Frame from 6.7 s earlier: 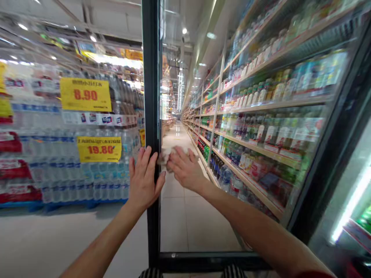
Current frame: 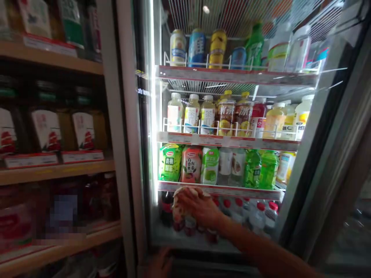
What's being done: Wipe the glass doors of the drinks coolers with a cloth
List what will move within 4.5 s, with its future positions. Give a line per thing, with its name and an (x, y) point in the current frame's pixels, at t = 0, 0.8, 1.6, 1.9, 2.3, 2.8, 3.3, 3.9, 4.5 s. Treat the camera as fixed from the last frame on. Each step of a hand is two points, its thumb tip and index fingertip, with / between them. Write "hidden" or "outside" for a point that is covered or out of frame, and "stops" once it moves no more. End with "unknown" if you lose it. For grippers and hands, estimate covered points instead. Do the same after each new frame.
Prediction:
crumpled beige cloth: (187, 196) (194, 179) (261, 186) (270, 185) (302, 182) (250, 173) (279, 174) (296, 174) (313, 174)
left hand: (171, 244)/(171, 237) (161, 199)/(160, 186) (204, 196)/(207, 182) (204, 196)/(206, 183) unknown
right hand: (189, 199)/(178, 191) (192, 198)/(184, 188) (249, 193)/(251, 181) (262, 192)/(261, 183) (303, 189)/(298, 184) (245, 185)/(245, 173) (253, 184)/(259, 171) unknown

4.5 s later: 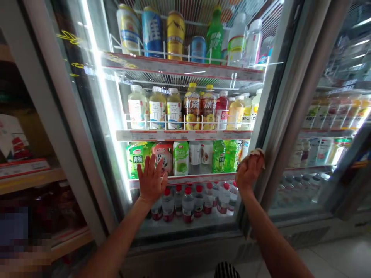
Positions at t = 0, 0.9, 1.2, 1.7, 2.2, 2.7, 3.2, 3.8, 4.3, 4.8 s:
crumpled beige cloth: (253, 158) (191, 156) (165, 156) (111, 182) (121, 160) (112, 143) (132, 142) (178, 153) (160, 145) hidden
left hand: (166, 173)/(162, 159) (137, 185)/(129, 171) (126, 189)/(118, 175) (108, 191)/(97, 178) (129, 169)/(116, 156) (132, 155)/(127, 142) (148, 146)/(145, 139) (173, 159)/(178, 147) (160, 152)/(167, 140) unknown
right hand: (236, 164)/(243, 153) (184, 172)/(180, 161) (160, 177)/(151, 167) (119, 187)/(106, 181) (171, 168)/(163, 158) (208, 154)/(207, 144) (209, 155)/(208, 145) (218, 149)/(224, 134) stops

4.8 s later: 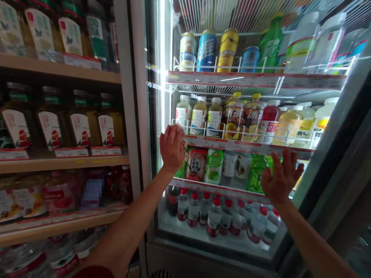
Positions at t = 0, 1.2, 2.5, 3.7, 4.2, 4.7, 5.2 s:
crumpled beige cloth: hidden (195, 159) (179, 124) (169, 146) (207, 149) (226, 151) (231, 150)
right hand: (265, 168)/(274, 154) (265, 170)/(273, 156) (253, 163)/(262, 147) stops

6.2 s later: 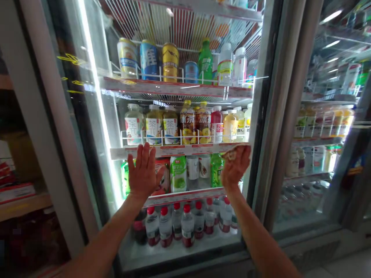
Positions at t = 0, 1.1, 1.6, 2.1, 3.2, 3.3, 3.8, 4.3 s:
crumpled beige cloth: (234, 154) (241, 171) (233, 175) (218, 190) (221, 194) (192, 201) (154, 227) (119, 207)
left hand: (165, 166)/(154, 148) (163, 172)/(157, 156) (163, 194)/(161, 179) (159, 211)/(157, 195) (154, 231)/(152, 214) (154, 232)/(151, 215) (127, 241)/(121, 223) (97, 259)/(86, 241)
right hand: (221, 162)/(231, 148) (226, 179)/(231, 169) (217, 185)/(220, 173) (203, 204)/(204, 190) (205, 211)/(208, 198) (191, 218)/(189, 205) (161, 235)/(149, 229) (120, 237)/(106, 231)

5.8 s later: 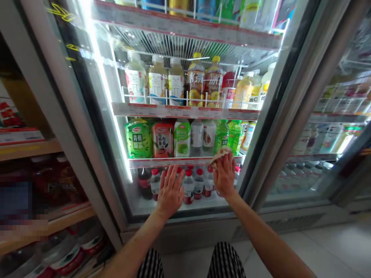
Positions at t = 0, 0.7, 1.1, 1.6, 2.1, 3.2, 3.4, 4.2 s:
crumpled beige cloth: (221, 158) (252, 145) (236, 143) (198, 144) (231, 133) (136, 146) (139, 130) (216, 127)
left hand: (180, 187)/(184, 172) (184, 174)/(186, 159) (168, 167)/(163, 150) (169, 161)/(166, 144) (159, 159)/(154, 141) (113, 161)/(96, 143) (97, 161)/(77, 143) (146, 142)/(134, 122)
right hand: (213, 174)/(212, 164) (235, 160)/(244, 148) (221, 155)/(227, 142) (205, 155)/(203, 142) (218, 146)/(221, 132) (143, 158)/(132, 147) (131, 153)/(122, 141) (209, 140)/(210, 126)

